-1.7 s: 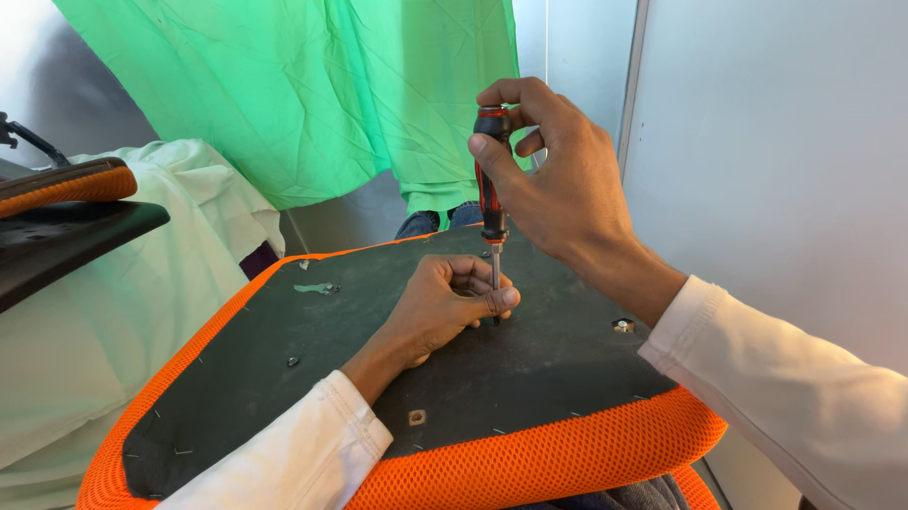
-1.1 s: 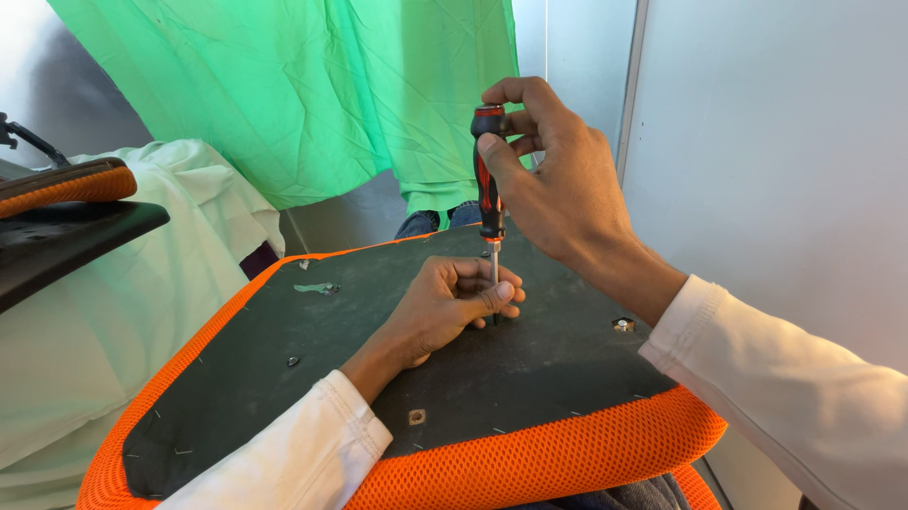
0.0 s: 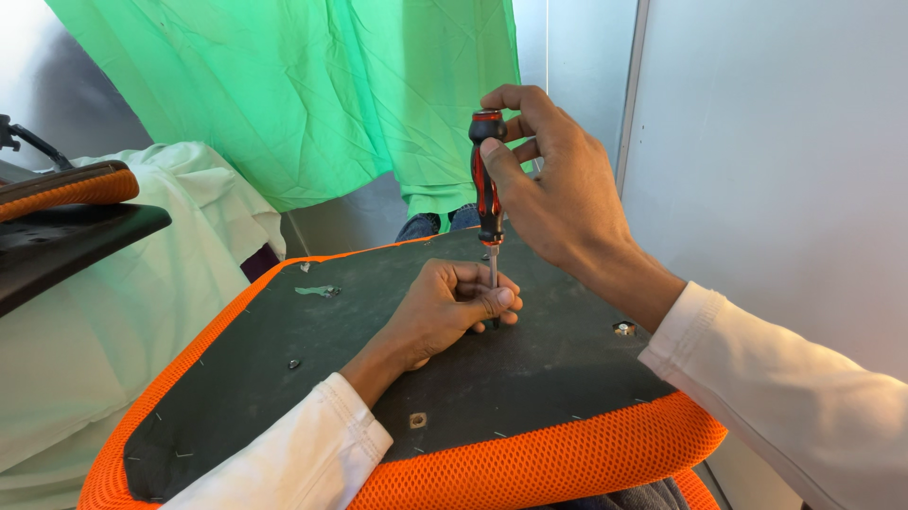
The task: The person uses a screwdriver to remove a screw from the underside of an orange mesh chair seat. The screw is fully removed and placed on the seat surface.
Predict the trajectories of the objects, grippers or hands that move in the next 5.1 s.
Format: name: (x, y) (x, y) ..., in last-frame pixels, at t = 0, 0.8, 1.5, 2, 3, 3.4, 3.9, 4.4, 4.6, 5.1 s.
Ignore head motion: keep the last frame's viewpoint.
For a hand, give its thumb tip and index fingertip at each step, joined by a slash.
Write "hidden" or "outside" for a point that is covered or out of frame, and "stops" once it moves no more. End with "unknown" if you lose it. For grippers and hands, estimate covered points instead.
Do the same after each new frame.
right hand: (487, 146)/(488, 110) (477, 151)/(481, 112) (481, 143)/(488, 109) (471, 148)/(481, 107) (473, 151)/(491, 113) (471, 164)/(489, 113) (463, 167)/(484, 110) stops

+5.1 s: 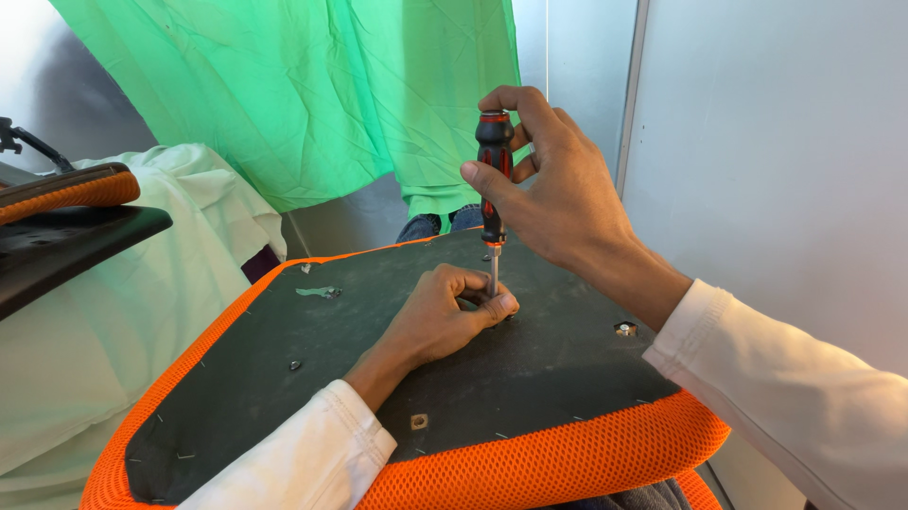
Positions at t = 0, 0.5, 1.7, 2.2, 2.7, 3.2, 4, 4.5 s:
right hand: (464, 171)/(487, 111) (477, 162)/(484, 103) (466, 165)/(477, 114) (476, 145)/(489, 109) (482, 150)/(494, 109) (490, 149)/(494, 111) (470, 157)/(487, 105) (477, 154)/(491, 107)

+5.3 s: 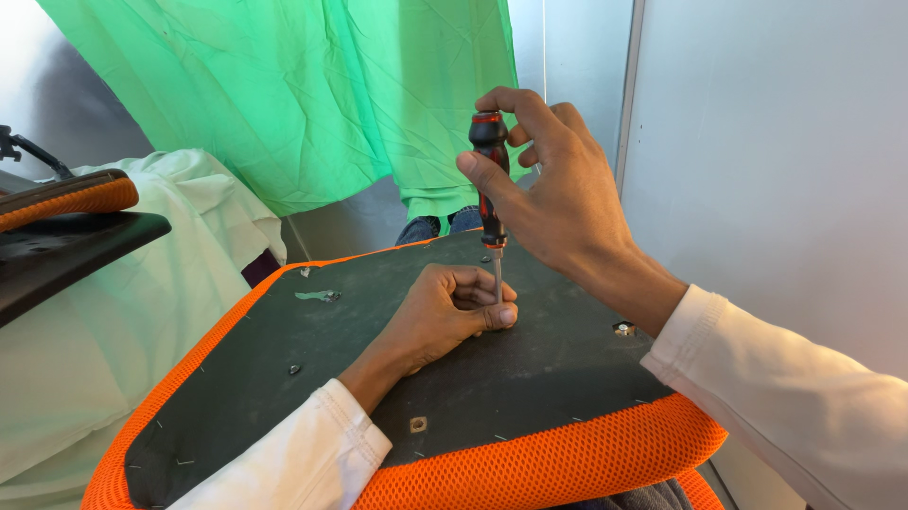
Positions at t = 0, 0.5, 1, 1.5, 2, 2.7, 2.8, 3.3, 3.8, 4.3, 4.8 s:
right hand: (466, 160)/(485, 108) (469, 164)/(483, 114) (474, 162)/(479, 108) (468, 169)/(481, 108) (464, 176)/(481, 109) (488, 168)/(481, 110) (481, 169)/(482, 111) (478, 169)/(482, 113) (455, 168)/(472, 98) (462, 174)/(476, 102) (452, 179)/(474, 98)

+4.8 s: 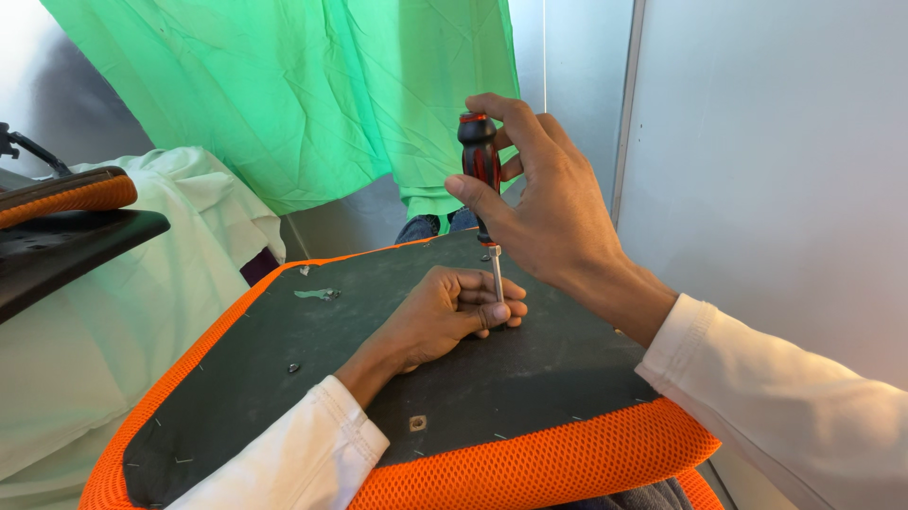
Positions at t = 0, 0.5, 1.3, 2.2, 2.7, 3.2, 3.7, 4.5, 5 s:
right hand: (451, 180)/(473, 99) (463, 164)/(474, 106) (476, 159)/(475, 106) (484, 149)/(485, 106) (472, 153)/(481, 102) (469, 154)/(490, 112) (468, 157)/(483, 111) (483, 149)/(483, 103) (485, 151)/(474, 108)

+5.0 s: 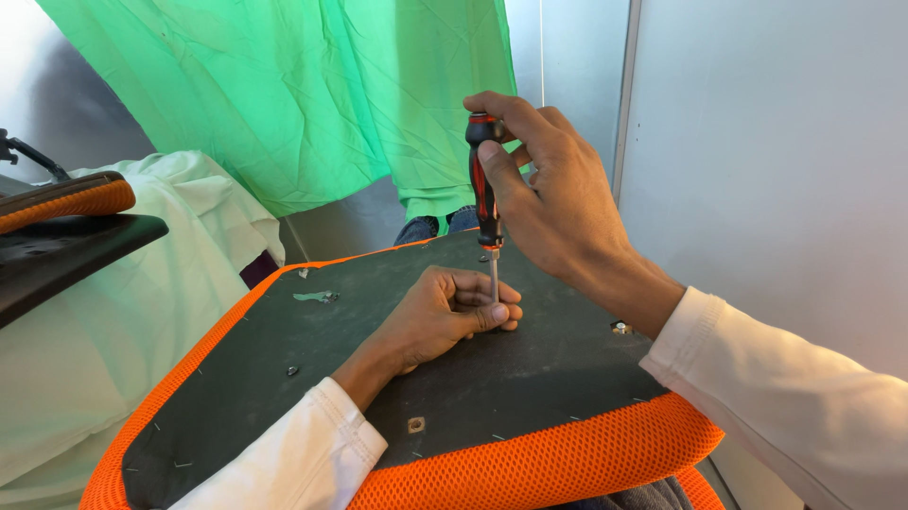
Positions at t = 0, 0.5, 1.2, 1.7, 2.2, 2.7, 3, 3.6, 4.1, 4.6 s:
right hand: (487, 150)/(476, 107) (477, 162)/(476, 105) (462, 163)/(478, 103) (465, 169)/(472, 112) (459, 169)/(481, 114) (467, 166)/(472, 112) (479, 150)/(474, 101) (462, 160)/(473, 104) (458, 162)/(477, 108) (464, 170)/(476, 110)

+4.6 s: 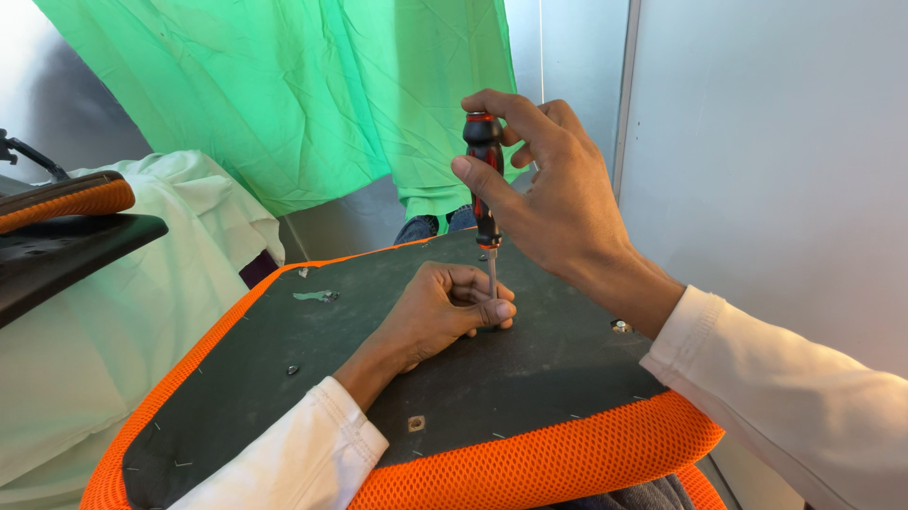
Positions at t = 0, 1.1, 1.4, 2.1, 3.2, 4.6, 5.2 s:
right hand: (461, 167)/(473, 107) (463, 160)/(478, 116) (472, 156)/(475, 112) (460, 174)/(475, 114) (481, 150)/(473, 104) (495, 141)/(476, 107) (469, 156)/(477, 107)

